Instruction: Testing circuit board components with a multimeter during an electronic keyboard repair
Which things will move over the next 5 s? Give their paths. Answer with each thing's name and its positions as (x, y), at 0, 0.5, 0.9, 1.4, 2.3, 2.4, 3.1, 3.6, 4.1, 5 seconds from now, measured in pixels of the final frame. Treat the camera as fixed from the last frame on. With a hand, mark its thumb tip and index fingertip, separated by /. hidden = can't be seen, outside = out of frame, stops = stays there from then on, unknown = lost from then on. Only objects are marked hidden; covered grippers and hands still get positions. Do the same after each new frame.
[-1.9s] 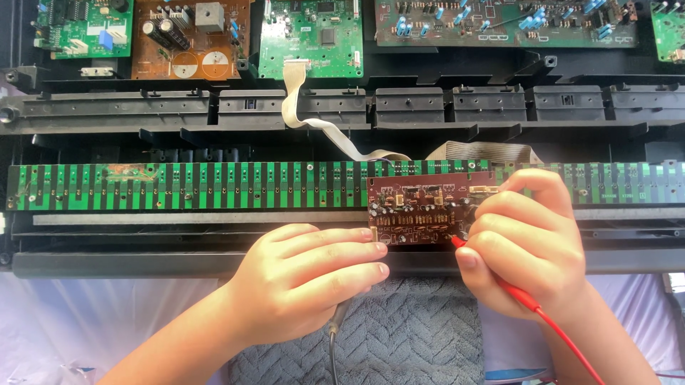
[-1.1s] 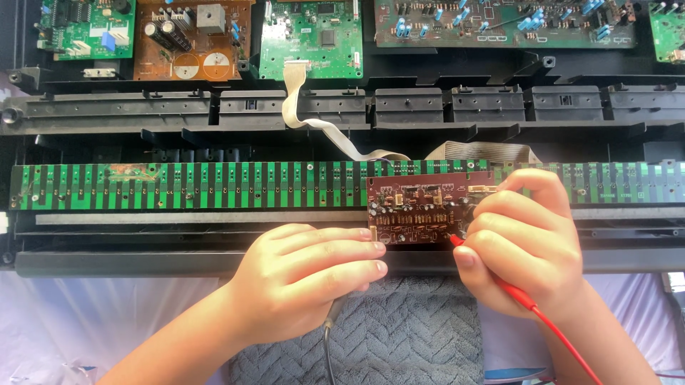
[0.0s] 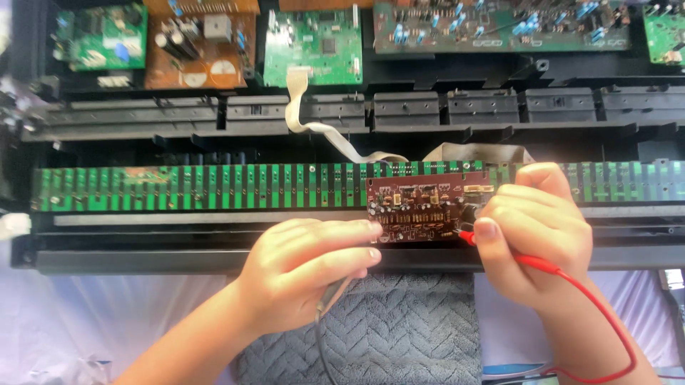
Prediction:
red multimeter probe: (512, 256) (499, 236) (496, 237) (509, 225) (514, 224) (512, 224) (508, 228) (512, 228) (504, 231) (509, 233)
black multimeter probe: (334, 291) (426, 244) (416, 234) (404, 231) (407, 232) (409, 232) (414, 243) (409, 235) (413, 244) (411, 237)
left hand: (369, 270)/(370, 255) (425, 237)/(450, 222) (422, 227)/(436, 206) (427, 224)/(432, 203) (432, 222)/(435, 206) (434, 222)/(438, 209) (435, 232)/(441, 214) (430, 226)/(439, 210) (435, 233)/(438, 221) (435, 226)/(437, 215)
right hand: (480, 216)/(486, 252) (462, 204)/(469, 223) (463, 203)/(471, 226) (476, 198)/(475, 220) (485, 193)/(481, 219) (483, 194)/(481, 220) (474, 200)/(476, 222) (480, 192)/(481, 217) (465, 202)/(472, 222) (473, 199)/(483, 226)

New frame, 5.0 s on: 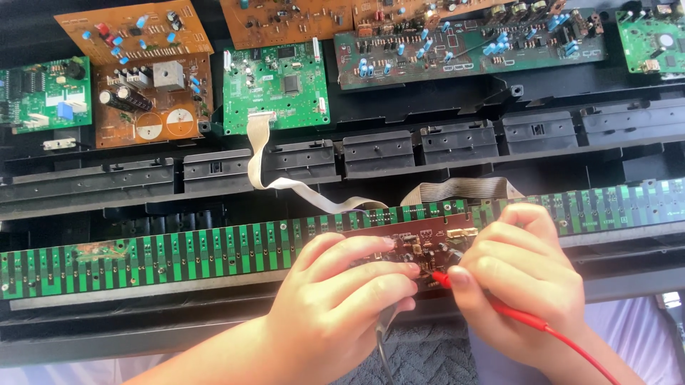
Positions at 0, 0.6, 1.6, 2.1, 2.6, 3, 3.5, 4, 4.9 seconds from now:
red multimeter probe: (489, 302) (492, 294) (490, 300) (488, 294) (491, 290) (505, 295) (494, 292) stops
right hand: (449, 263)/(462, 293) (454, 257)/(464, 285) (445, 274)/(460, 296) (450, 262)/(464, 289) (456, 254)/(468, 281) (466, 251)/(476, 283) (456, 255)/(471, 284) stops

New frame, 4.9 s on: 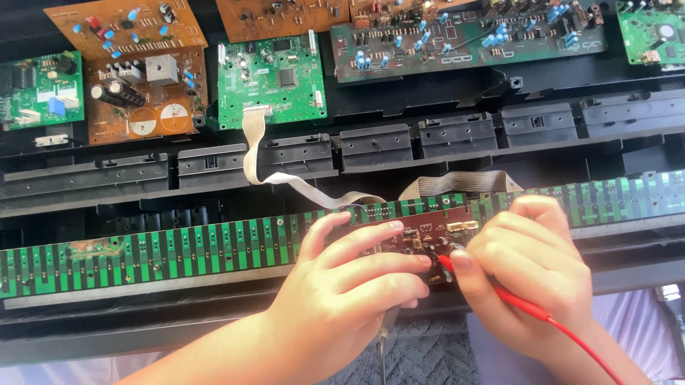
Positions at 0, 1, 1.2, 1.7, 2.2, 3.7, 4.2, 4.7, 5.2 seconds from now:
red multimeter probe: (493, 290) (493, 300) (490, 303) (487, 306) (485, 312) (508, 311) (514, 325) (505, 329) (500, 335)
black multimeter probe: (391, 318) (389, 315) (389, 315) (389, 315) (390, 316) (392, 328) (409, 356) (401, 355) (404, 352)
left hand: (408, 295)/(418, 287) (409, 297)/(415, 284) (407, 295)/(414, 286) (410, 294)/(414, 284) (407, 293)/(414, 283) (416, 298)/(416, 294) (423, 334)/(443, 321) (422, 321)/(436, 309) (427, 320)/(434, 314)
right hand: (457, 250)/(468, 276) (450, 262)/(465, 290) (446, 267)/(460, 295) (441, 272)/(454, 300) (438, 279)/(452, 305) (463, 265)/(481, 303) (471, 279)/(491, 315) (455, 289)/(478, 314) (445, 301)/(467, 312)

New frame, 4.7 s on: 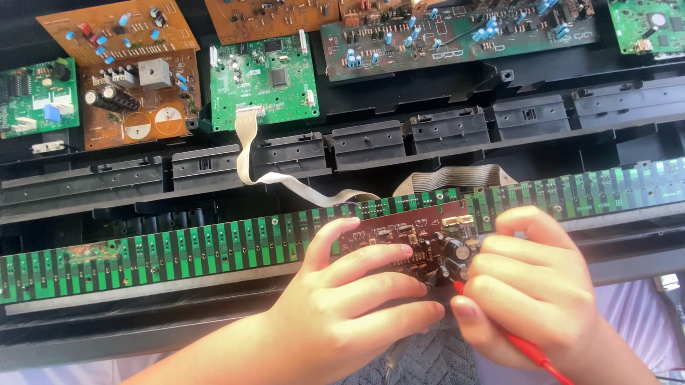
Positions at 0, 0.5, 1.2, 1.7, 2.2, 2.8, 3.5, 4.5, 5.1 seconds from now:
red multimeter probe: (501, 328) (495, 335) (480, 297) (486, 292) (479, 297) (481, 268) (497, 275) (488, 272) (486, 269)
black multimeter probe: (395, 356) (398, 354) (374, 302) (370, 292) (369, 293) (371, 293) (372, 297) (374, 301) (375, 303)
left hand: (416, 321)/(430, 309) (422, 320)/(428, 314) (401, 285)/(404, 272) (397, 272)/(395, 259) (395, 274)/(396, 260) (395, 270)/(397, 260) (395, 271)/(396, 261) (400, 279)/(401, 266) (400, 278)/(404, 265)
right hand: (450, 288)/(474, 313) (439, 300)/(462, 312) (440, 258)/(453, 283) (439, 269)/(456, 278) (435, 264)/(450, 278) (437, 249)/(451, 254) (459, 238)/(469, 259) (454, 240)/(459, 263) (449, 239)/(454, 257)

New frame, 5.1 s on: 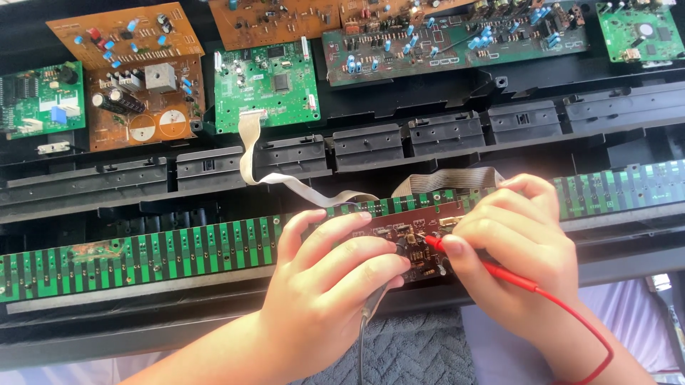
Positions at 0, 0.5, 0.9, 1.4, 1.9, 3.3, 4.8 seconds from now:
red multimeter probe: (481, 265) (478, 265) (484, 266) (487, 250) (488, 246) (509, 237) (507, 235)
black multimeter probe: (375, 299) (376, 300) (375, 299) (374, 297) (374, 299) (376, 311) (406, 247)
left hand: (398, 275)/(402, 262) (398, 273)/(402, 260) (397, 275)/(403, 261) (397, 278)/(405, 261) (397, 276)/(401, 266) (406, 291)/(418, 272) (431, 242)/(443, 233)
right hand: (445, 237)/(450, 254) (438, 239)/(452, 256) (449, 237)/(452, 254) (449, 227)/(465, 251) (449, 237)/(470, 250) (471, 213)/(487, 234) (475, 213)/(488, 231)

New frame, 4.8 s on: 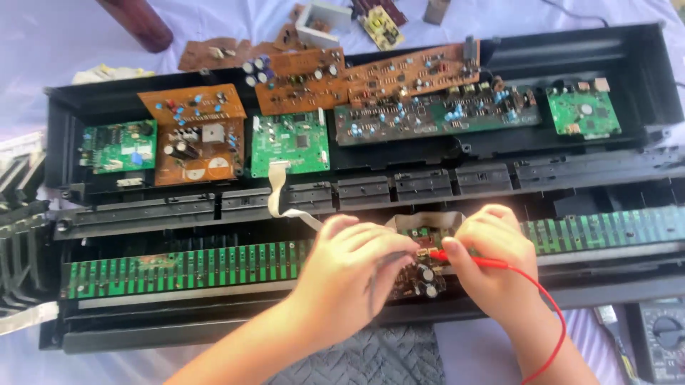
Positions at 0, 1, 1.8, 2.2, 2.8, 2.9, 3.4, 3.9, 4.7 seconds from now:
black multimeter probe: (386, 262) (399, 258) (396, 258) (397, 267) (406, 275) (407, 279) (412, 280) (410, 284) (411, 288)
left hand: (406, 259)/(413, 252) (416, 256)/(417, 239) (410, 252)/(410, 241) (410, 263)/(409, 247) (413, 275)/(417, 254) (415, 278)/(416, 258) (411, 282)/(419, 267) (410, 281)/(423, 267) (413, 286)/(428, 268)

